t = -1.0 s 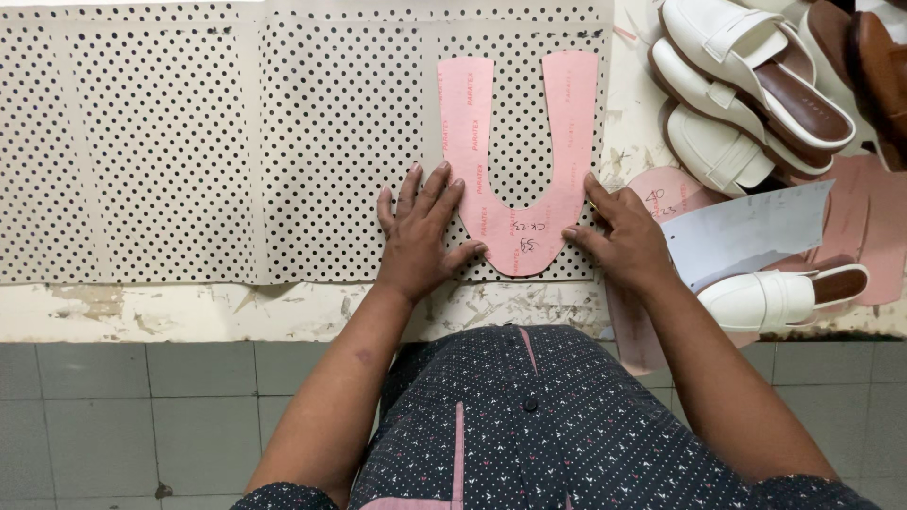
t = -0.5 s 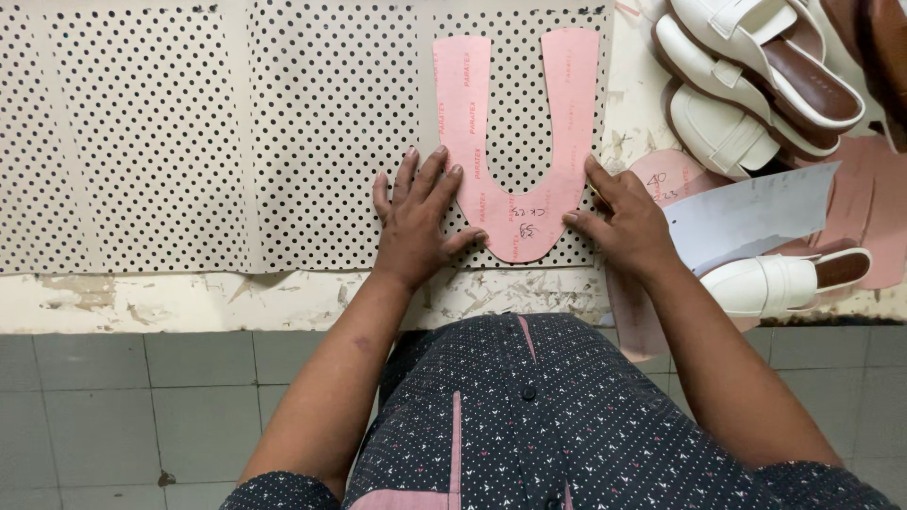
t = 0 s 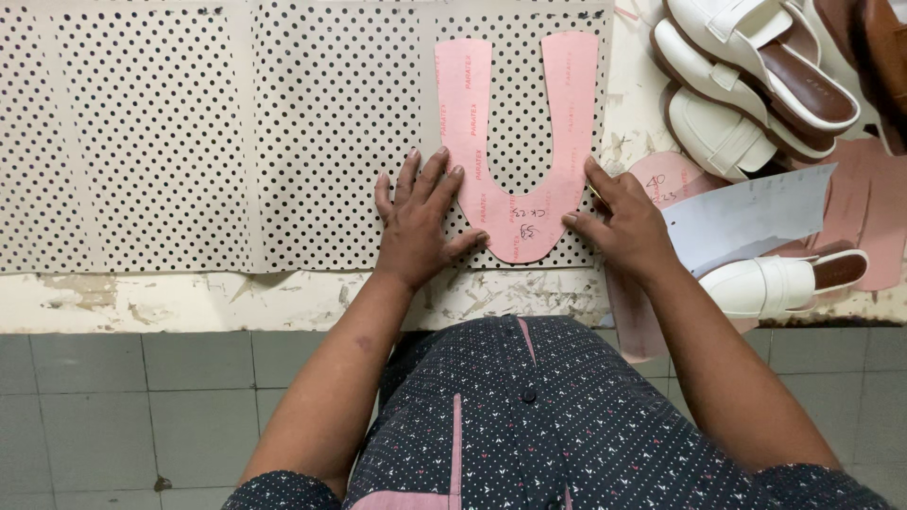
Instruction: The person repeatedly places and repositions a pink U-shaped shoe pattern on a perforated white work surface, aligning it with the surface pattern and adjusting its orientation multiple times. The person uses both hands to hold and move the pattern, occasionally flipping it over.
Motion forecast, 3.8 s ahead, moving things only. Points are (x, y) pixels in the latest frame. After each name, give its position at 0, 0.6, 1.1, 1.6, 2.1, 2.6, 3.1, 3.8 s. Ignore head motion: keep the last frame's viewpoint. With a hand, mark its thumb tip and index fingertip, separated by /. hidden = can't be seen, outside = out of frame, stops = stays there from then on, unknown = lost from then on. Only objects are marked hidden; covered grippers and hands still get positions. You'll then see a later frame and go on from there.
left hand: (484, 241)/(458, 171) (485, 242)/(455, 169) (485, 241)/(455, 168) (483, 241)/(456, 168) (485, 242)/(456, 169) (483, 241)/(461, 173) (485, 238)/(464, 172) (510, 231)/(502, 197)
right hand: (567, 223)/(590, 160) (567, 222)/(589, 161) (566, 220)/(589, 159) (567, 222)/(589, 162) (566, 221)/(591, 161) (565, 221)/(590, 158) (568, 218)/(591, 157) (455, 176)/(458, 170)

